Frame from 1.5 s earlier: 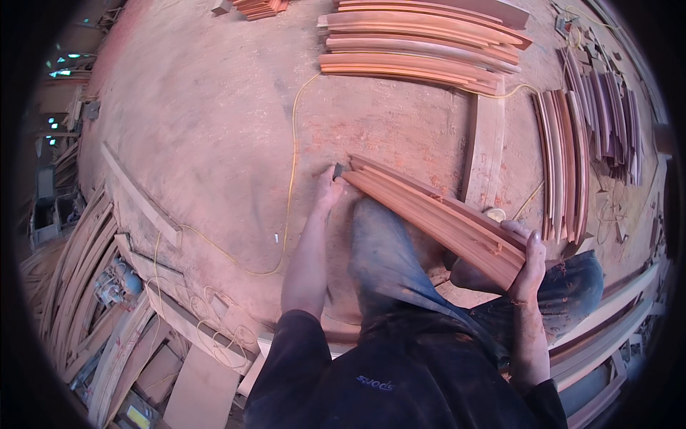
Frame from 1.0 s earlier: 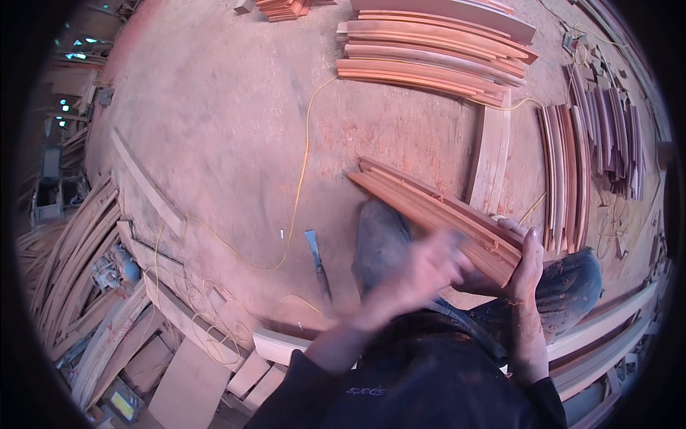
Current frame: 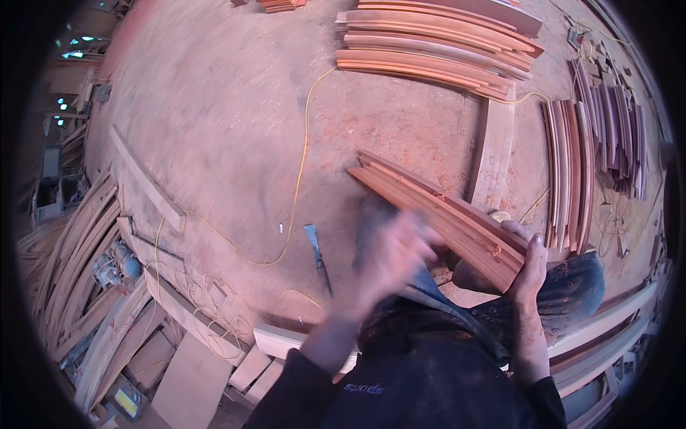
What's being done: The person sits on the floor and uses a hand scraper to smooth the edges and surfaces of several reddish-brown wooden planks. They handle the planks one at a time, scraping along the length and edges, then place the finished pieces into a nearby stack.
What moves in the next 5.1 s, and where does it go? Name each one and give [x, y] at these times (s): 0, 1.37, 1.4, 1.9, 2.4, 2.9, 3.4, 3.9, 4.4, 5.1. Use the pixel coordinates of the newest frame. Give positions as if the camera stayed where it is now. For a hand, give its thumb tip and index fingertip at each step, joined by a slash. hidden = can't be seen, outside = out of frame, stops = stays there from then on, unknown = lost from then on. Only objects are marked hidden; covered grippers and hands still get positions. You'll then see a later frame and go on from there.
grooved reddish-brown wooden plank: [443, 220] [438, 232] [438, 233] [441, 229] [442, 224] stops
flat metal scraper blade: [416, 221] hidden hidden [366, 192] [404, 214] [473, 250] [455, 240] [436, 221] [444, 230] [384, 203]
left hand: [417, 233]/[419, 214] [392, 216]/[393, 212] [407, 235]/[405, 228] [372, 195]/[374, 185] [413, 232]/[413, 213] [466, 263]/[465, 235] [451, 256]/[458, 240] [439, 234]/[442, 222] [446, 245]/[452, 235] [400, 214]/[401, 202]
right hand: [538, 233]/[506, 227] [515, 250]/[489, 242] [515, 248]/[488, 243] [511, 231]/[486, 235] [518, 222]/[491, 228] [524, 219]/[496, 225] [523, 219]/[497, 225] [528, 216]/[501, 221] [527, 219]/[499, 223] [526, 222]/[502, 224]

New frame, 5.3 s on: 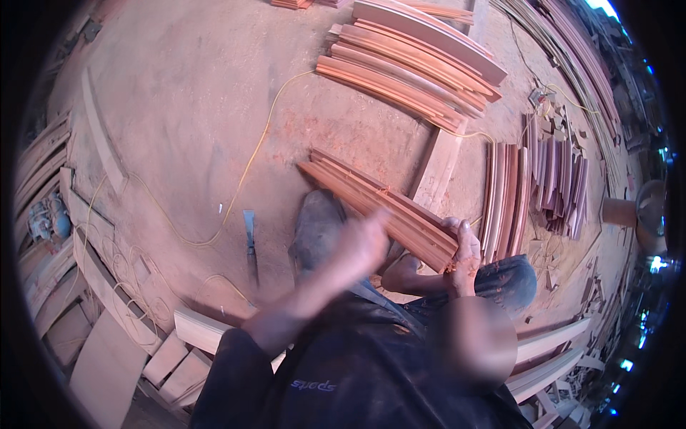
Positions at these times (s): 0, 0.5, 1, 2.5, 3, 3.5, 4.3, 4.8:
grooved reddish-brown wooden plank: [381, 209] [395, 200] [396, 200] [396, 202] [394, 201] [392, 202] [389, 198] [395, 197]
flat metal scraper blade: [339, 211] [358, 259] hidden hidden hidden [459, 266] [292, 165] [309, 168]
left hand: [380, 232]/[385, 214] [353, 248]/[361, 240] [373, 203]/[377, 190] [382, 221]/[388, 200] [411, 255]/[425, 229] [422, 275]/[438, 241] [295, 172]/[297, 163] [311, 173]/[311, 174]
right hand: [466, 221]/[443, 224] [491, 219]/[461, 218] [490, 220]/[459, 220] [478, 215]/[448, 217] [478, 213]/[447, 215] [471, 213]/[442, 218] [487, 218]/[461, 221] [493, 220]/[470, 222]

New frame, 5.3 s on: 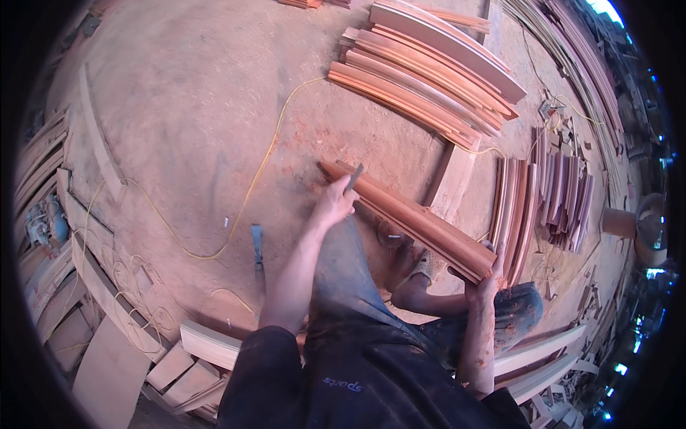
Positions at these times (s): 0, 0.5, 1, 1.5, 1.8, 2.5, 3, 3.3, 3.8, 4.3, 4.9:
grooved reddish-brown wooden plank: [413, 221] [412, 219] [433, 242] [451, 190] [563, 190] [522, 211] stops
grooved reddish-brown wooden plank: [429, 71] [429, 71] [429, 71] [429, 71] [429, 71] [429, 71] [429, 71] [429, 71] [426, 79] [419, 71] [394, 76]
flat metal scraper blade: [353, 180] [420, 211] [438, 211] [460, 212] [478, 212] [308, 227] [322, 233] [325, 236] [329, 231] [331, 228] [332, 223]
left hand: [344, 187]/[341, 173] [409, 230]/[414, 218] [381, 236]/[378, 194] [422, 170]/[408, 141] [521, 170]/[507, 151] [325, 205]/[322, 211] [334, 209]/[331, 214] [333, 211]/[332, 215] [337, 210]/[337, 212] [338, 206]/[340, 208] [336, 204]/[339, 205]
right hand: [504, 247]/[482, 246] [504, 244]/[481, 239] [444, 235]/[440, 222] [520, 226]/[527, 177] [495, 213]/[531, 167] [499, 234]/[516, 228] [486, 140]/[486, 138] [484, 123]/[486, 127] [494, 104]/[488, 108] [482, 90]/[472, 91] [438, 109]/[431, 109]

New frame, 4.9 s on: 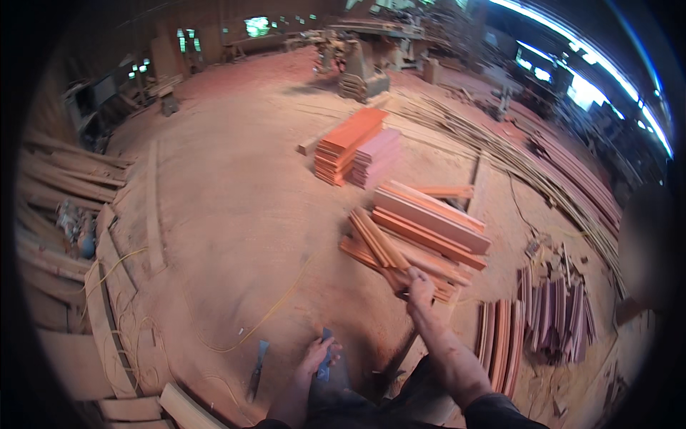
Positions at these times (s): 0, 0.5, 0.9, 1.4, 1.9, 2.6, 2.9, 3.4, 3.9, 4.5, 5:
grooved reddish-brown wooden plank: [381, 247] [373, 323] [381, 315] [388, 317] [391, 321] [382, 325] [383, 323] [377, 327] [376, 330] [373, 330] [360, 296]
flat metal scraper blade: [325, 353] [320, 353] [319, 353] [323, 299] [327, 298] [313, 308] [315, 303] [312, 305] [309, 307] [301, 321] [291, 338]
left hand: [330, 338]/[333, 341] [320, 337]/[326, 340] [319, 341]/[325, 340] [325, 297]/[328, 294] [330, 298]/[333, 295] [324, 297]/[327, 297] [322, 295]/[324, 295] [427, 377]/[433, 366] [315, 300]/[319, 299] [420, 376]/[427, 367] [280, 321]/[287, 324]
right hand: [410, 270]/[406, 270] [428, 343]/[429, 336] [438, 309]/[425, 311] [456, 319]/[441, 328] [454, 324]/[438, 332] [437, 335]/[430, 330] [441, 338]/[433, 333] [431, 338]/[423, 331] [429, 342]/[423, 333] [421, 340]/[416, 331] [416, 297]/[408, 299]

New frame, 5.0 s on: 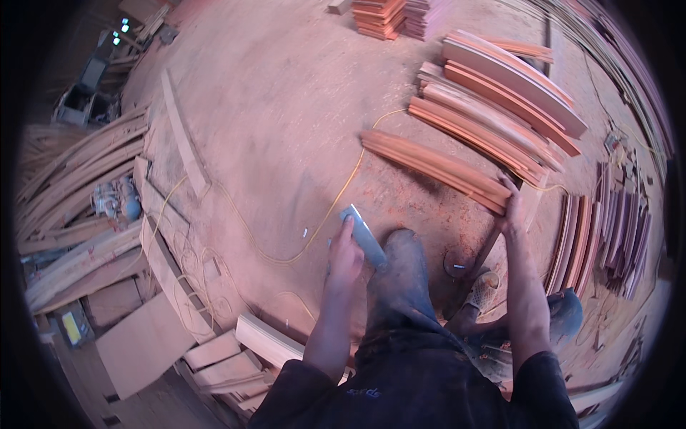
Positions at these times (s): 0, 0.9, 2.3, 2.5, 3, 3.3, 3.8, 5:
grooved reddish-brown wooden plank: [437, 171] [407, 163] stops
flat metal scraper blade: [364, 237] [416, 201] [494, 230] [494, 230] [493, 230] [494, 230] [499, 226] [499, 224]
metal chisel with dark handle: [331, 272] [331, 272] [462, 239] [459, 235] [466, 242] [467, 240] [487, 221] [475, 255]
left hand: [349, 220]/[358, 222] [389, 224]/[394, 218] [465, 249]/[459, 232] [472, 240]/[463, 225] [483, 247]/[475, 238] [483, 241]/[475, 234] [489, 230]/[485, 215] [475, 265]/[478, 254]
right hand: [507, 180]/[496, 180] [430, 204]/[421, 203] [505, 230]/[507, 232] [500, 235]/[511, 223] [492, 253]/[509, 222] [492, 254]/[509, 219] [494, 249]/[514, 215] [494, 251]/[515, 214]

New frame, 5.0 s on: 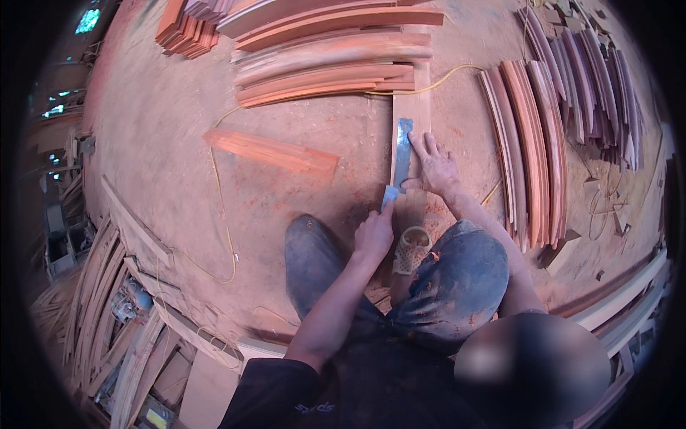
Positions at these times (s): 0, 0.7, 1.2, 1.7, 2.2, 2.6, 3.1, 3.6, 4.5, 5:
metal chisel with dark handle: [387, 204] [388, 135] [381, 205] [388, 133] [389, 166] [386, 204] [387, 178] [380, 175] [381, 168] [389, 154]
left hand: [386, 219]/[387, 203] [386, 143]/[386, 131] [378, 216]/[381, 199] [388, 145]/[388, 131] [389, 172]/[389, 168] [387, 213]/[387, 199] [400, 189]/[384, 173] [397, 187]/[382, 172] [394, 178]/[386, 173] [394, 169]/[389, 162]
right hand: [408, 189]/[412, 134] [406, 191]/[410, 136] [408, 189]/[413, 133] [407, 191]/[412, 135] [408, 191]/[412, 134] [409, 187]/[416, 131] [403, 174]/[419, 139] [408, 175]/[416, 145] [401, 167]/[416, 158] [406, 182]/[408, 125]

